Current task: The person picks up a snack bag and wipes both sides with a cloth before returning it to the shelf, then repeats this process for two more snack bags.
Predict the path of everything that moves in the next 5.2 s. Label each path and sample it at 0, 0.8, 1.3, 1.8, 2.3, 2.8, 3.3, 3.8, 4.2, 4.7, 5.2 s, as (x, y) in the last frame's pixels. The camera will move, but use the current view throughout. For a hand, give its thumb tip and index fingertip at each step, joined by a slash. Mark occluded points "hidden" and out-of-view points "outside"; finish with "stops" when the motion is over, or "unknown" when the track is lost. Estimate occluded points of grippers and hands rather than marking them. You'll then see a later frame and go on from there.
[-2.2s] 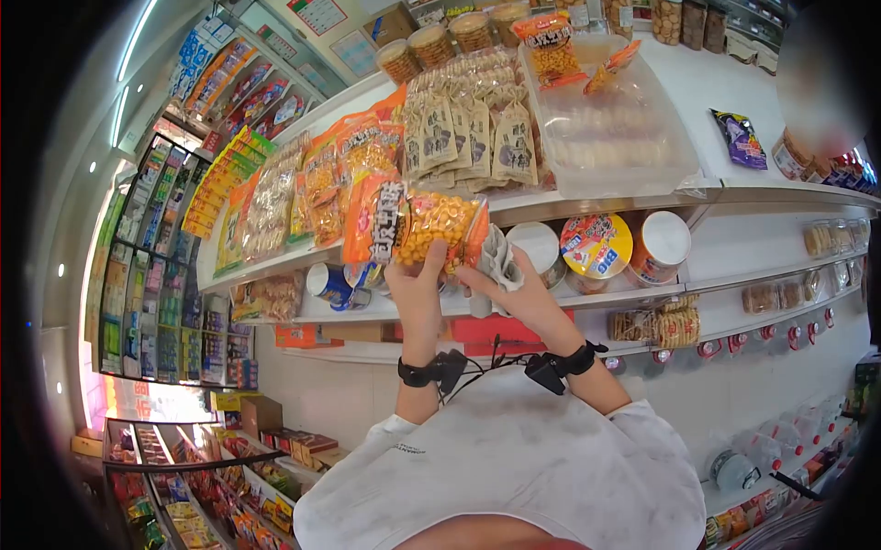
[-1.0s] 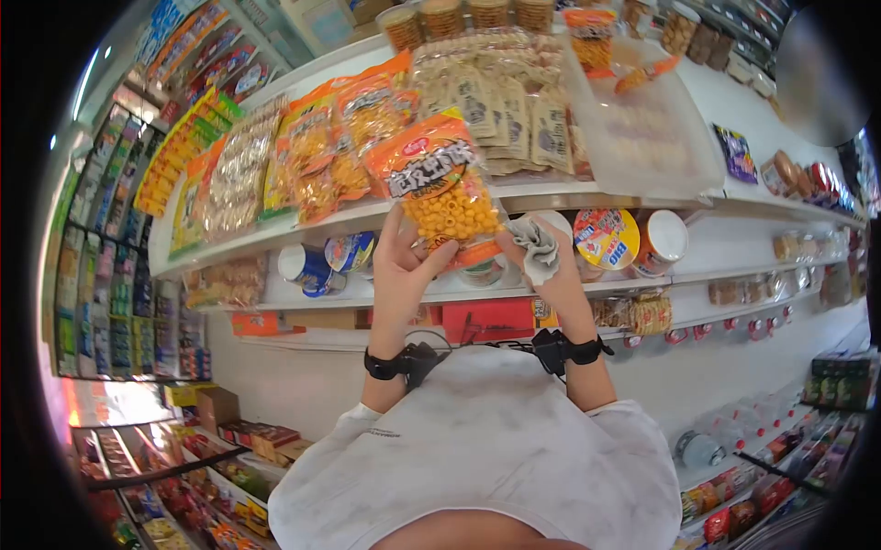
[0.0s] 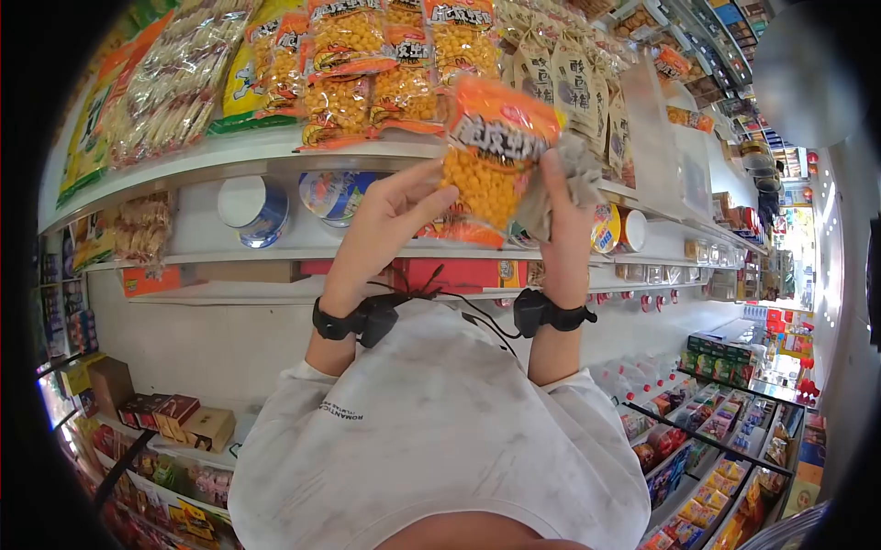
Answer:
orange snack bag: (491, 159) (446, 104) (466, 52) stops
orange snack bag: (690, 120) (690, 120) (690, 120) (690, 120) (690, 120) (690, 119) (730, 133) (568, 202) (470, 203) (485, 187) (590, 236)
gray cloth: (567, 186) (525, 164) (526, 175) (634, 234) (683, 251) (701, 267) (728, 276) (647, 260) (558, 251) (624, 232) (658, 249)
left hand: (450, 196)/(450, 165) (432, 154)/(409, 108) (389, 44)/(358, 18) (440, 47)/(427, 37) (687, 156)/(688, 147) (714, 173)/(715, 157) (758, 210)/(780, 195) (643, 226)/(622, 146) (489, 214)/(483, 182) (538, 214)/(525, 184) (659, 258)/(651, 222)
right hand: (546, 156)/(548, 148) (490, 154)/(495, 158) (516, 159)/(511, 157) (637, 222)/(625, 210) (689, 245)/(678, 234) (707, 264)/(699, 252) (734, 270)/(737, 255) (616, 261)/(611, 234) (522, 256)/(523, 245) (612, 235)/(600, 202) (665, 233)/(641, 217)

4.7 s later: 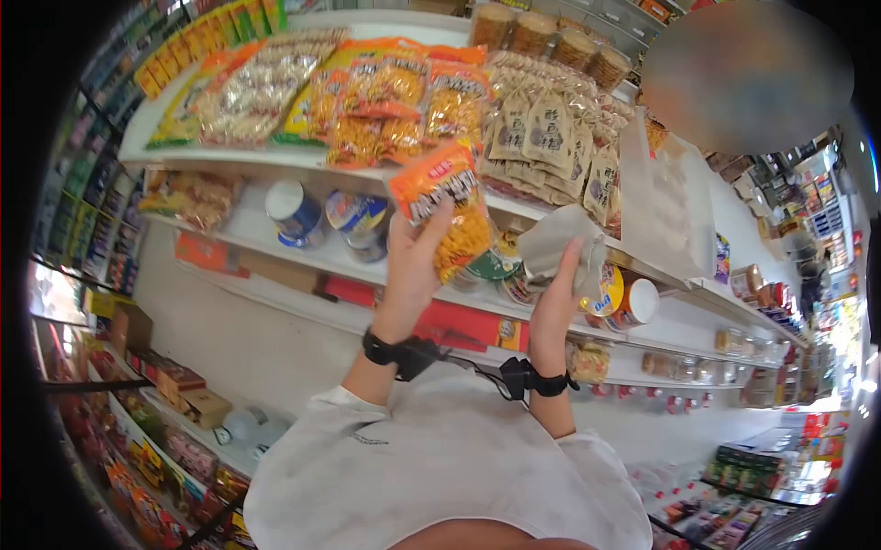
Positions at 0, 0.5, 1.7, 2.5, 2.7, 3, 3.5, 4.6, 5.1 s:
orange snack bag: (446, 209) (548, 270) (567, 276) (545, 260) (547, 256) (567, 271) (549, 256) (562, 259) (554, 283)
gray cloth: (564, 250) (623, 284) (639, 312) (627, 319) (637, 319) (639, 317) (637, 315) (663, 310) (642, 323)
left hand: (445, 205)/(447, 187) (602, 276)/(596, 240) (615, 277)/(586, 248) (585, 269)/(585, 233) (593, 265)/(596, 233) (607, 302)/(597, 264) (615, 296)/(603, 269) (608, 318)/(601, 274) (606, 306)/(598, 279)
right hand: (540, 245)/(545, 224) (624, 261)/(598, 245) (630, 308)/(637, 268) (618, 321)/(614, 302) (625, 321)/(625, 305) (629, 314)/(627, 296) (634, 313)/(625, 295) (652, 303)/(663, 285) (627, 318)/(625, 308)

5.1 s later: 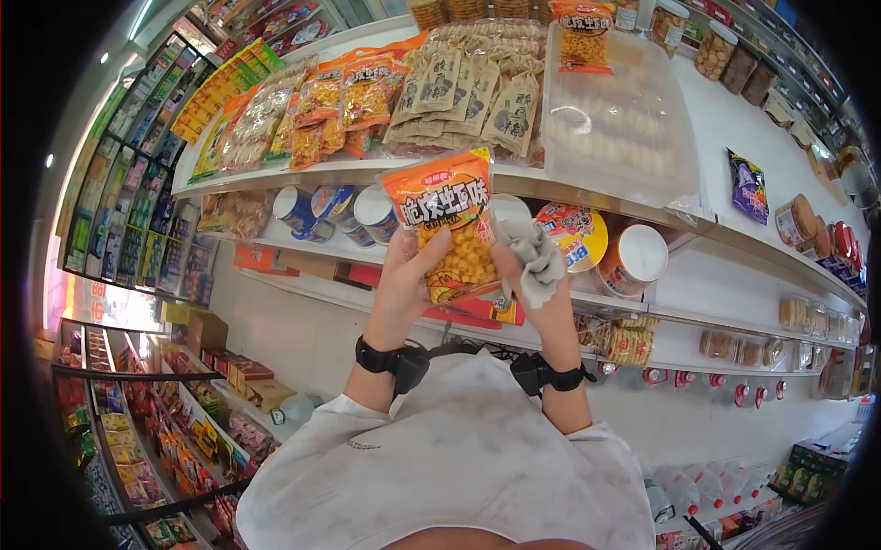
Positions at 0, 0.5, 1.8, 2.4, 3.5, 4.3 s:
orange snack bag: (447, 227) (436, 211) (438, 197) (403, 179) (322, 157) (378, 175)
gray cloth: (531, 257) (523, 246) (465, 260) (481, 193) (281, 218) (379, 171)
left hand: (443, 234)/(445, 206) (431, 211)/(446, 195) (410, 194)/(442, 187) (340, 165)/(373, 151) (285, 155)/(304, 154) (317, 211)/(329, 179)
right hand: (492, 249)/(497, 237) (502, 233)/(528, 191) (462, 297)/(439, 251) (468, 180)/(484, 159) (281, 229)/(280, 196) (359, 152)/(384, 143)

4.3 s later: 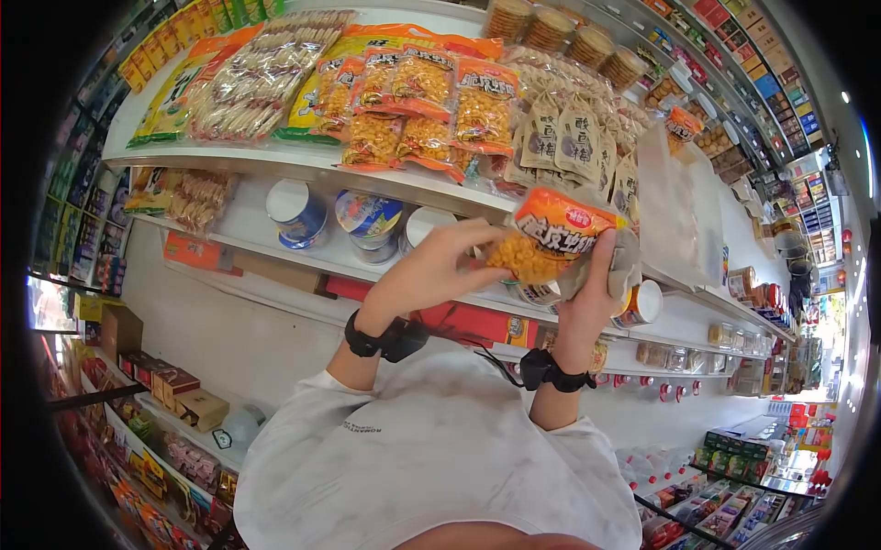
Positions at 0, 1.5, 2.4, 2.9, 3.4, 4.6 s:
orange snack bag: (546, 238) (318, 111) stops
orange snack bag: (681, 129) (681, 129) (681, 129) (681, 129) (681, 129) (696, 208)
gray cloth: (615, 265) (287, 169) (633, 276) (700, 318) stops
left hand: (503, 277)/(510, 233) (291, 149)/(281, 137) (335, 134)/(334, 126) (655, 183)/(648, 179) (685, 145)/(674, 135) (728, 172)/(722, 165)
right hand: (599, 238)/(600, 226) (301, 171)/(285, 140) (644, 275)/(644, 258) (709, 317)/(704, 302) (715, 320)/(706, 307) (713, 325)/(709, 308)

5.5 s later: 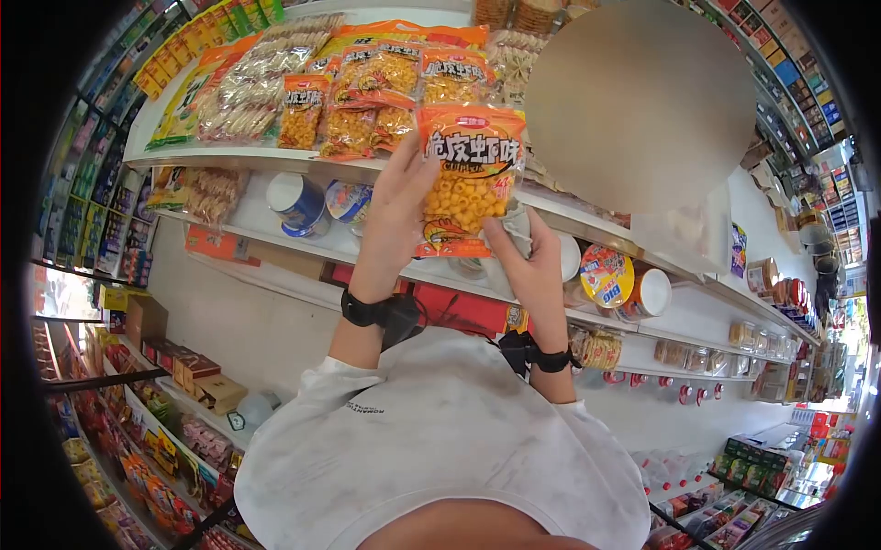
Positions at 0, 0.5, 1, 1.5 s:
orange snack bag: (468, 179) (512, 202) (522, 227) (518, 220)
gray cloth: (512, 241) (576, 213) (599, 219) (611, 208)
left hand: (431, 160)/(429, 127) (492, 190)/(476, 137) (525, 207)/(533, 169) (503, 176)/(520, 153)
right hand: (489, 226)/(489, 216) (578, 204)/(582, 187) (583, 204)/(589, 190) (617, 203)/(623, 194)

